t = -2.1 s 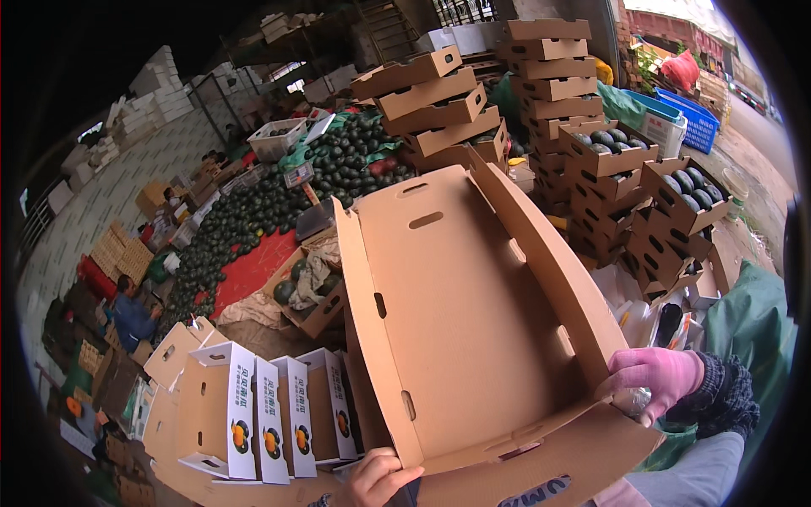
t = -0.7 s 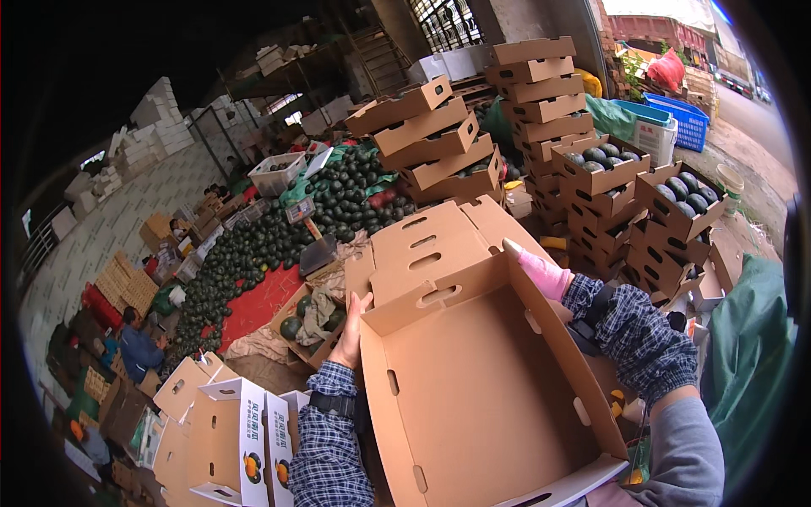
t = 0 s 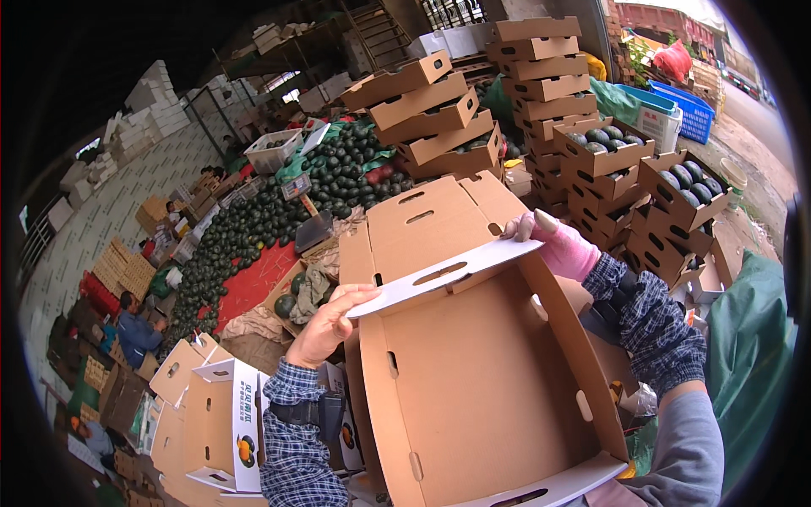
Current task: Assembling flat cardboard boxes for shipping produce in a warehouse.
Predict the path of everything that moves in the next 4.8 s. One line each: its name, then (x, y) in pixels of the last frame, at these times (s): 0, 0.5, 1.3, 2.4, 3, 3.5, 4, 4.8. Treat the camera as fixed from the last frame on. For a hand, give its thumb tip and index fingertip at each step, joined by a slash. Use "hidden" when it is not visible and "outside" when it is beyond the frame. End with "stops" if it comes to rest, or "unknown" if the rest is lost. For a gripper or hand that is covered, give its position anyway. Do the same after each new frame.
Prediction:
cardboard produce box with white printed sides: (484, 378) (481, 391) (488, 391) (173, 408) (196, 429) stops
cardboard produce box with white printed sides: (431, 222) (431, 222) (431, 222) (464, 332) (457, 332) (437, 361) (443, 335) (496, 332)
left hand: (365, 319)/(377, 294) (397, 316)/(381, 291) (437, 289)/(417, 275) (186, 483)/(172, 477) (398, 400)/(357, 375) (398, 445)/(383, 403) outside/(415, 501) (424, 483)/(425, 456)
right hand: (539, 216)/(519, 235) (496, 279)/(476, 244) (491, 294)/(473, 251) (568, 261)/(572, 239) (568, 308)/(565, 234) (580, 367)/(568, 337) (621, 461)/(591, 428) (556, 445)/(535, 414)

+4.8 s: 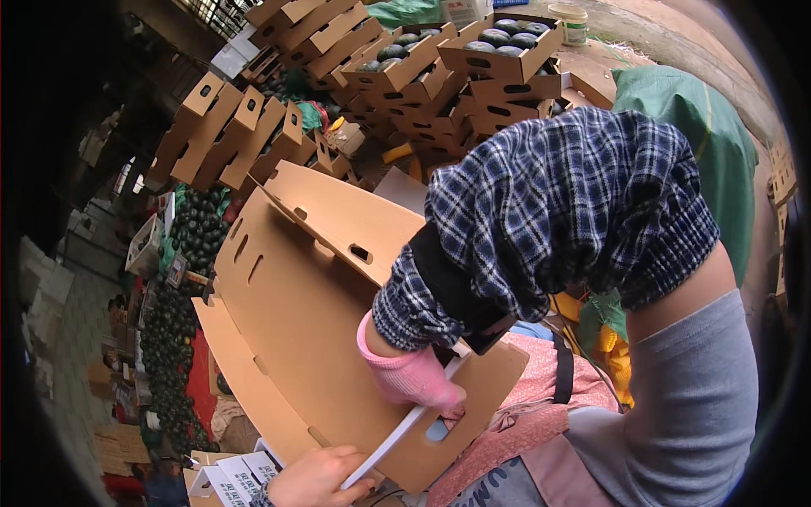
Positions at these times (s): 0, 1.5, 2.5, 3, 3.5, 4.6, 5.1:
cardboard produce box with white printed sides: (336, 323) (350, 362) outside outside stops
cardboard produce box with white printed sides: (284, 447) (284, 447) (322, 344) (312, 356) (285, 396) (272, 384) (311, 364)
left hand: (373, 486)/(365, 460) (276, 353)/(250, 324) outside (316, 402)/(289, 406) (340, 434)/(303, 416) (372, 443)/(309, 416) (207, 364)/(224, 338)
right hand: (454, 408)/(421, 381) (328, 259)/(294, 237) (418, 203)/(400, 168) (413, 246)/(378, 176) (410, 274)/(398, 241) (455, 366)/(375, 294) (308, 176)/(312, 187)

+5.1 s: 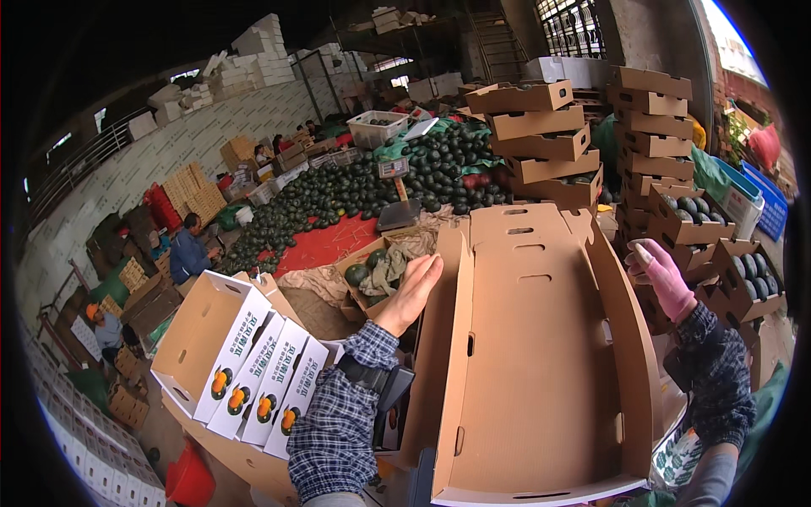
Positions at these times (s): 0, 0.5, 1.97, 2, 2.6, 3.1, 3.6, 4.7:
cardboard produce box with white printed sides: (542, 361) (539, 356) (181, 322) (186, 321) (171, 342) (178, 338) (184, 341) (184, 341)
cardboard produce box with white printed sides: (437, 330) hidden (532, 342) (535, 345) (531, 340) (533, 337) (532, 345) (535, 386)
left hand: (451, 272)/(461, 268) (467, 257)/(459, 256) (160, 383)/(162, 387) (165, 382)/(166, 387) (274, 338)/(203, 327) (206, 369)/(156, 361) (458, 366)/(421, 346) outside/(443, 497)
right hand: (638, 256)/(623, 259) (601, 264)/(600, 239) (637, 313)/(645, 293) (636, 318)/(647, 297) (622, 361)/(652, 310) (633, 344)/(646, 305) (632, 349)/(653, 325) outside/(630, 467)

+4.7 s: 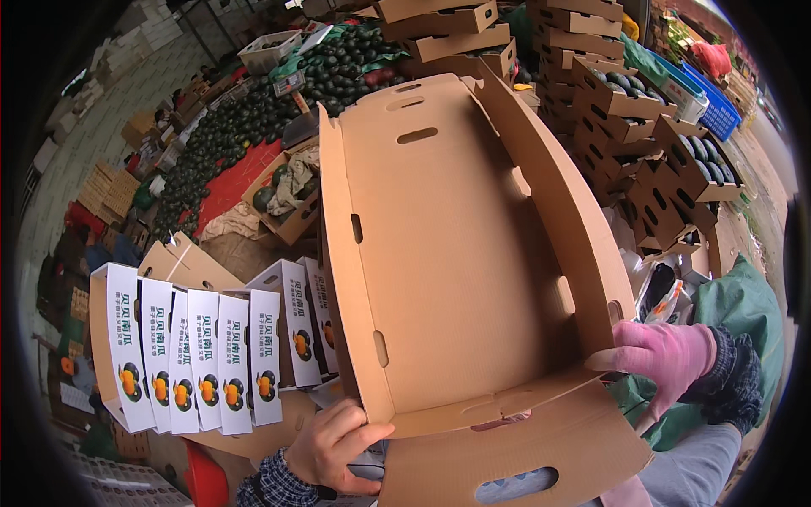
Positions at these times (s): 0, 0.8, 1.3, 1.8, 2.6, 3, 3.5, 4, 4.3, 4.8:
cardboard produce box with white printed sides: (463, 273) (443, 232) (461, 267) (459, 263) (474, 276) (467, 305) (458, 287) (621, 92) (596, 178) (615, 200)
cardboard produce box with white printed sides: hidden (440, 116) (440, 116) (440, 116) (440, 116) (440, 116) (440, 116) (440, 116) (431, 232) (431, 235)
left hand: (391, 463)/(386, 431) (389, 421)/(385, 393) (326, 167)/(346, 175) (329, 162)/(349, 173) (372, 185)/(368, 186) (370, 221)/(371, 176) (334, 196)/(334, 170) (339, 186)/(314, 140) (348, 324)/(314, 284) (365, 329)/(335, 289)
right hand: (623, 414)/(601, 363) (552, 393)/(532, 372) (507, 138)/(490, 129) (541, 106)/(532, 121) (470, 171)/(458, 135) (471, 189)/(453, 142) (447, 229)/(434, 172) (666, 184)/(664, 187) (627, 238)/(624, 236) (552, 229)/(575, 183)

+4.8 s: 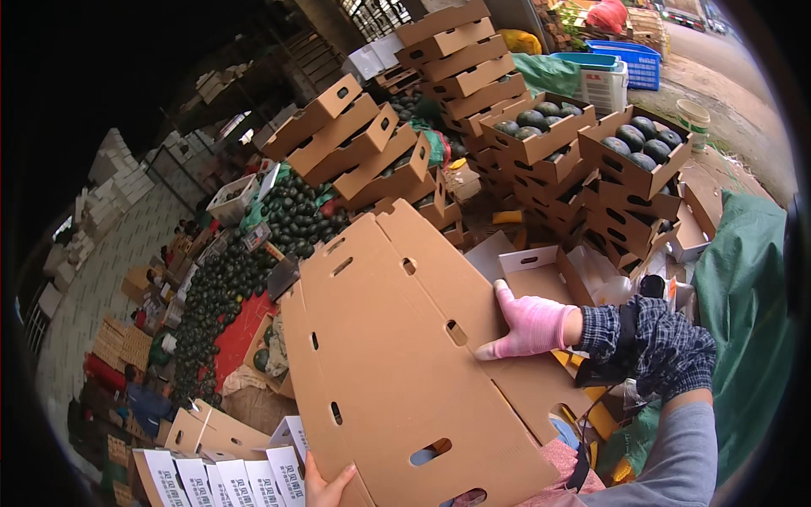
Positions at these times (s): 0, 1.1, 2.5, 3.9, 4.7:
cardboard produce box with white printed sides: (405, 361) (417, 366) (414, 371) (412, 381) (570, 293)
cardboard produce box with white printed sides: hidden (287, 417) (287, 417) (287, 417) (389, 354)
left hand: (349, 469)/(319, 442) outside (260, 363)/(278, 343) (304, 352)/(293, 339) (337, 447)/(313, 424)
right hand: (477, 349)/(500, 281) (557, 467)/(531, 453) (405, 252)/(401, 253) (412, 360)/(398, 288) (626, 274)/(625, 266)

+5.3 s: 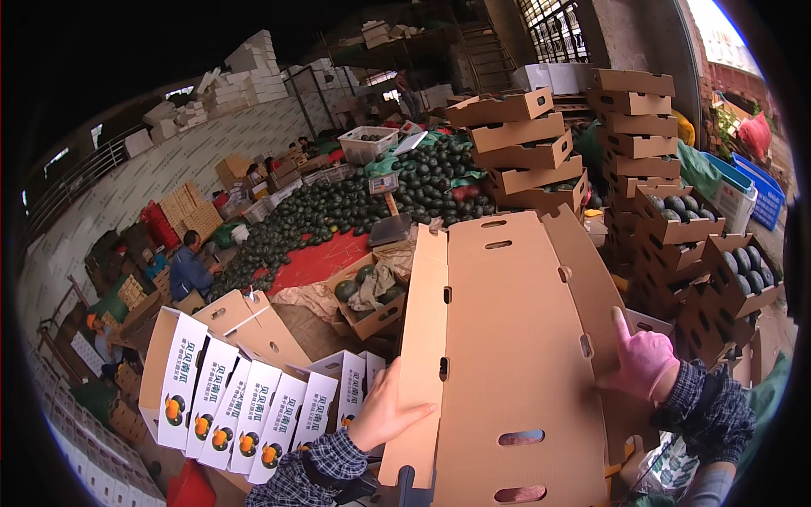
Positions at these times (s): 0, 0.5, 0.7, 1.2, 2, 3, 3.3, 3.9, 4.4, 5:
cardboard produce box with white printed sides: (513, 355) (497, 369) (507, 364) (511, 392) (498, 337) (490, 341) (502, 364) (493, 398) (498, 415) (629, 374)
flat brown cardboard box blank: hidden hidden hidden hidden (390, 320) (390, 320) (390, 320) (390, 320) (390, 320) (493, 334)
left hand: (429, 408)/(404, 360) (393, 409)/(370, 419) (427, 482)/(409, 480) outside (453, 486)/(428, 421) (387, 309)/(402, 282) (405, 277)/(424, 277) (384, 341)/(429, 336) (431, 340)/(430, 331) (417, 418)/(374, 378)
right hand: (594, 383)/(615, 306) (620, 346)/(634, 362) (652, 336)/(655, 367) (678, 496)/(626, 463) (548, 477)/(574, 403) (575, 271)/(574, 249) (555, 269)/(543, 254) (574, 309)/(550, 313) (526, 325)/(528, 319) (700, 405)/(706, 391)

